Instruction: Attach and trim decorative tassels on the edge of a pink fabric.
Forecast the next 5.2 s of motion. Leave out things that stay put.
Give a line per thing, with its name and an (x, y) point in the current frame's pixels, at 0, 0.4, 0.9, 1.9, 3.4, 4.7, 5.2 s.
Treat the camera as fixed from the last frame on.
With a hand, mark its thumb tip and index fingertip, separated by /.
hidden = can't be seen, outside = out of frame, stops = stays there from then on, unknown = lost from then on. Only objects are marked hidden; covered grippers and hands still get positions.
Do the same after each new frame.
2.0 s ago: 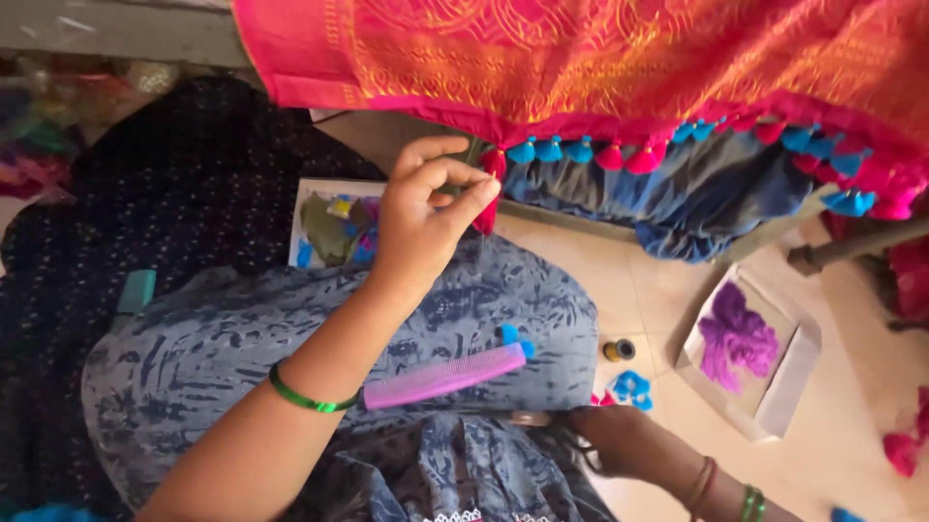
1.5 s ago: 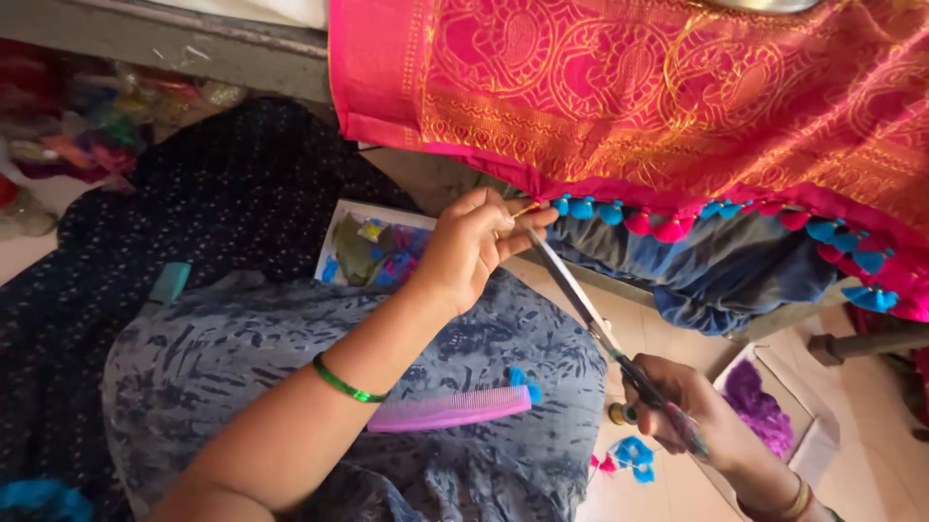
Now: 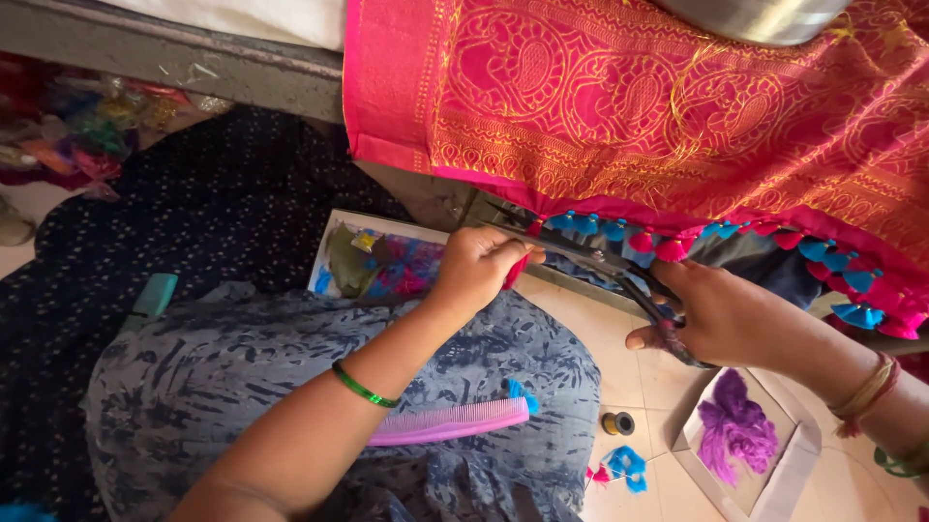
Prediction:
black-handled scissors: (607, 264) (616, 274) (506, 451) stops
pink silk thread bundle: (515, 270) (499, 260) (496, 297) (599, 338) (565, 329) (520, 289) (510, 284)
left hand: (525, 245)/(538, 251) (505, 235)/(518, 237) (498, 264)/(515, 273) (552, 216)/(557, 220) (556, 356)/(538, 345) (535, 253)/(547, 262) (534, 218)/(549, 241)
right hand: (625, 346)/(662, 297) (639, 349)/(673, 318) (520, 416)/(510, 384) (622, 311)/(628, 297) (602, 311)/(600, 306) (549, 268)/(543, 264) (534, 384)/(534, 380)

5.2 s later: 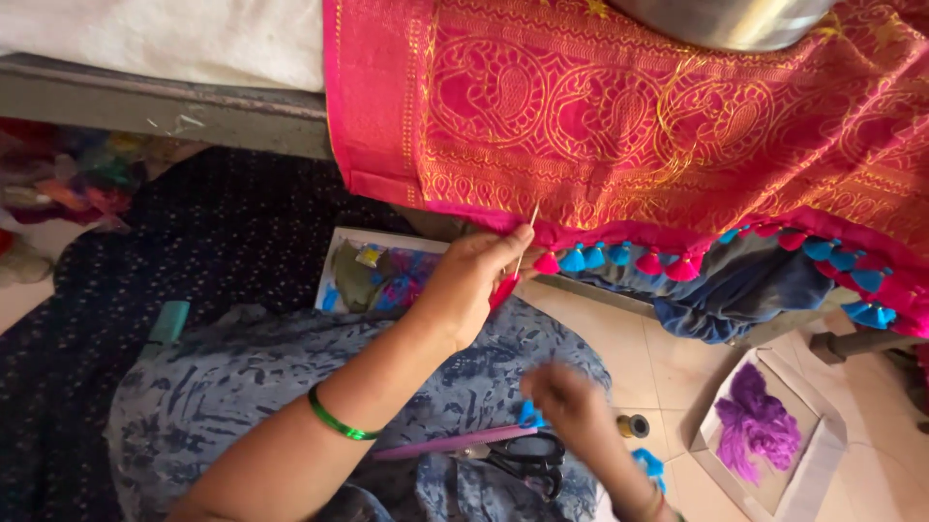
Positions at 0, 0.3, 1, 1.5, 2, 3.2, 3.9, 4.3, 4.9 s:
black-handled scissors: (502, 455) (502, 455) (600, 466) (707, 344) (654, 388) (484, 433) stops
pink silk thread bundle: (502, 291) (518, 301) (511, 304) (499, 307) (491, 291) (500, 265) (547, 225) (507, 264) (504, 261)
left hand: (524, 225)/(539, 247) (537, 217)/(546, 240) (585, 246)/(574, 250) (580, 263)/(579, 250) (554, 223)/(535, 245) (509, 220)/(531, 232) (518, 243)/(526, 242) (511, 259)/(524, 265) (499, 249)/(500, 238)
right hand: (535, 388)/(535, 385) (568, 513)/(552, 491) (652, 500)/(637, 479) (753, 407)/(762, 388) (683, 453)/(682, 419) (542, 231)/(550, 227) (620, 203)/(631, 198) (518, 340)/(516, 305) (522, 253)/(515, 244)

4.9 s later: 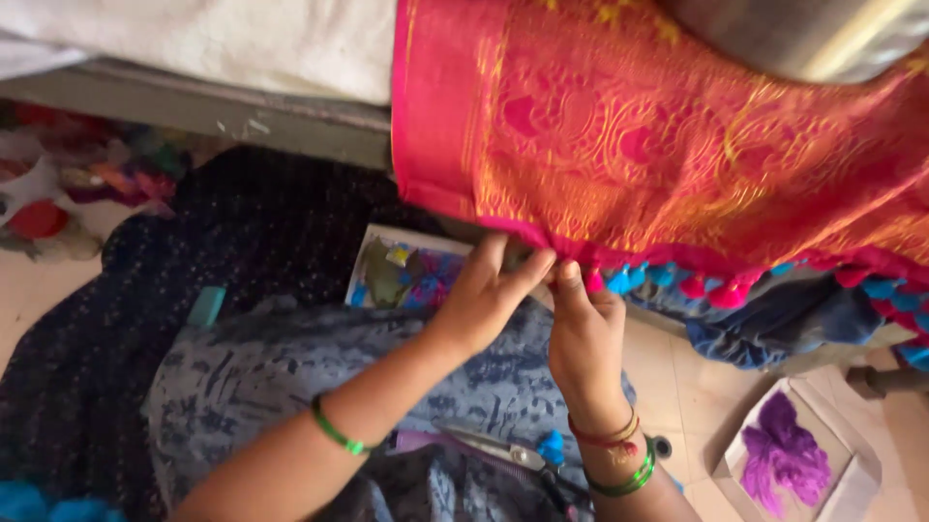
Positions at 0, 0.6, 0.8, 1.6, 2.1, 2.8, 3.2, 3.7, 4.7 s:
pink plastic comb: (443, 447) (446, 449) (451, 442) (503, 393) (593, 362) (666, 314) (673, 281) (639, 309) (517, 347)
pink silk thread bundle: (552, 270) (550, 266) (555, 264) (563, 261) (553, 269) (539, 263) (533, 274) (534, 263) (533, 265)
left hand: (550, 258)/(549, 246) (571, 251)/(577, 230) (573, 240)/(578, 223) (581, 235)/(577, 243) (574, 235)/(574, 241) (559, 231)/(565, 242) (555, 236)/(559, 246) (551, 232)/(550, 240) (553, 240)/(556, 248)
right hand: (570, 263)/(562, 253) (477, 463)/(477, 462) (489, 462)/(491, 462) (506, 403)/(501, 388) (592, 358)/(579, 340) (637, 306)/(609, 293) (634, 286)/(612, 258) (621, 308)/(595, 282) (560, 316)/(555, 284)

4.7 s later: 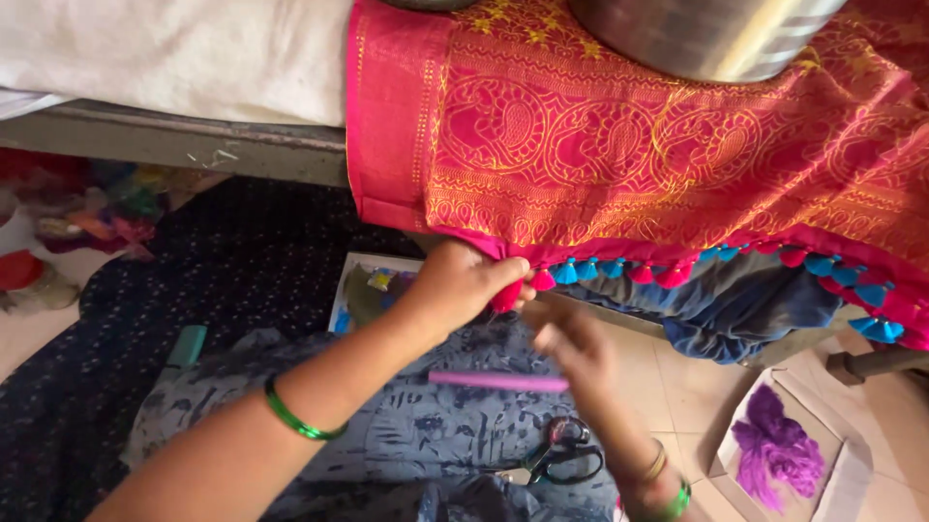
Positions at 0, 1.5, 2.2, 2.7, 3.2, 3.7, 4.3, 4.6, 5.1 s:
pink silk thread bundle: (507, 296) (516, 293) (525, 317) (534, 310) (525, 295) (533, 308) (520, 302) (522, 305) (503, 280)
gold thread strand: hidden hidden (644, 233) (522, 318) (546, 288) (532, 313) (518, 319) (554, 288) (497, 258)
left hand: (523, 271)/(528, 278) (522, 304)/(509, 284) (531, 302)/(533, 306) (532, 294)/(539, 304) (515, 278)/(528, 286) (529, 288)/(542, 295) (527, 281)/(532, 290) (536, 291)/(528, 301) (511, 277)/(518, 275)
right hand: (538, 342)/(532, 312) (546, 274)/(524, 274) (651, 253)/(646, 238) (531, 352)/(525, 338) (837, 360)/(838, 361) (522, 345)/(559, 320) (519, 346)/(535, 323) (575, 288)/(571, 283) (506, 260)/(485, 241)

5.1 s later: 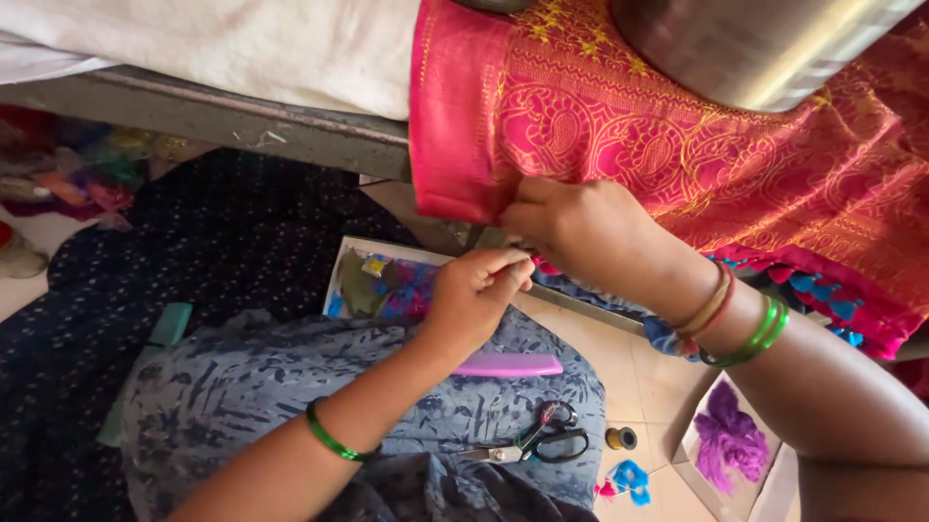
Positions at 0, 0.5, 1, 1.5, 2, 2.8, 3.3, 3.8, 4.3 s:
pink silk thread bundle: (520, 271) (523, 291) (498, 265) (502, 260) (501, 262) (527, 263) (545, 279) (555, 262) (563, 261)
gold thread strand: (520, 249) (534, 274) (542, 273) (522, 239) (528, 258) (537, 257) (541, 254) (550, 263) (544, 254)
left hand: (529, 268)/(534, 267) (533, 273)/(535, 271) (525, 267)/(526, 258) (523, 262)/(520, 252) (518, 264)/(517, 256) (530, 263)/(525, 258) (542, 256)/(522, 259) (549, 269)/(544, 264) (536, 263)/(533, 261)
right hand: (534, 252)/(515, 233) (548, 263)/(556, 248) (580, 298)/(559, 288) (533, 231)/(531, 227) (563, 280)/(545, 270) (552, 254)/(549, 254) (546, 250)/(540, 254) (552, 257)/(562, 258) (565, 254)/(567, 236)

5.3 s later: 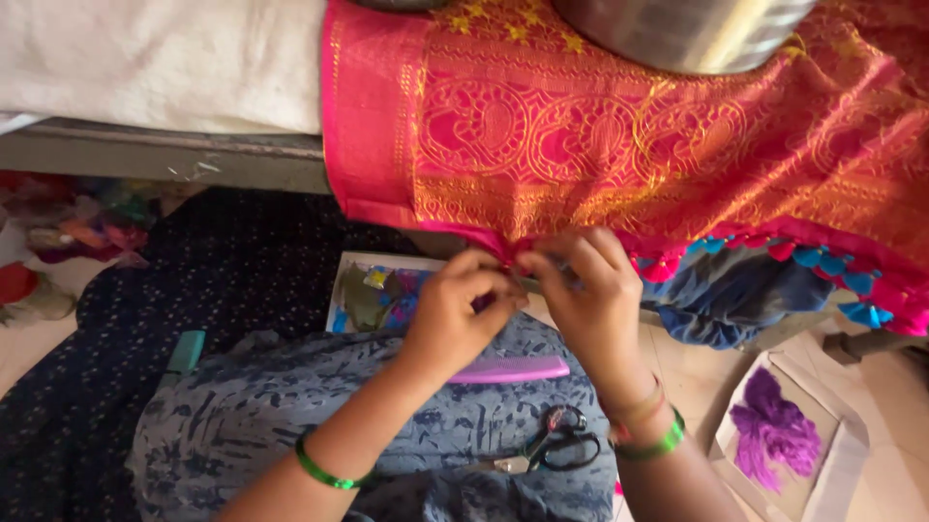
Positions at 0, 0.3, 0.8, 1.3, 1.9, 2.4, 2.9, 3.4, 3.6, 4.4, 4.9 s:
black-handled scissors: (533, 457) (533, 457) (533, 457) (533, 457) (533, 457) (533, 457) (533, 457) (533, 457) (533, 457) (532, 493) (604, 461)
pink silk thread bundle: (514, 264) (492, 275) (492, 275) (492, 275) (492, 275) (492, 275) (492, 275) (492, 275) (492, 275) (492, 275) (478, 267)
gold thread strand: (517, 271) (511, 266) (505, 262) (502, 253) (506, 245) (500, 250) (529, 263) (499, 264) (512, 266) (486, 256) (491, 254)
left hand: (517, 298)/(513, 293) (498, 283)/(499, 264) (485, 269)/(488, 258) (484, 240)/(469, 245) (502, 255)/(499, 248) (498, 259)/(491, 254) (514, 269)/(507, 264) (481, 252)/(472, 258) (496, 286)/(495, 280) (475, 271)/(474, 274) (486, 265)/(479, 263)
right hand: (533, 251)/(531, 247) (521, 280)/(523, 274) (529, 268)/(529, 261) (547, 268)/(520, 255) (523, 243)/(518, 232) (517, 260)/(511, 241) (546, 267)/(545, 263) (540, 273)/(547, 275) (517, 306)/(518, 301) (564, 496)/(544, 467) (635, 501)/(624, 476)

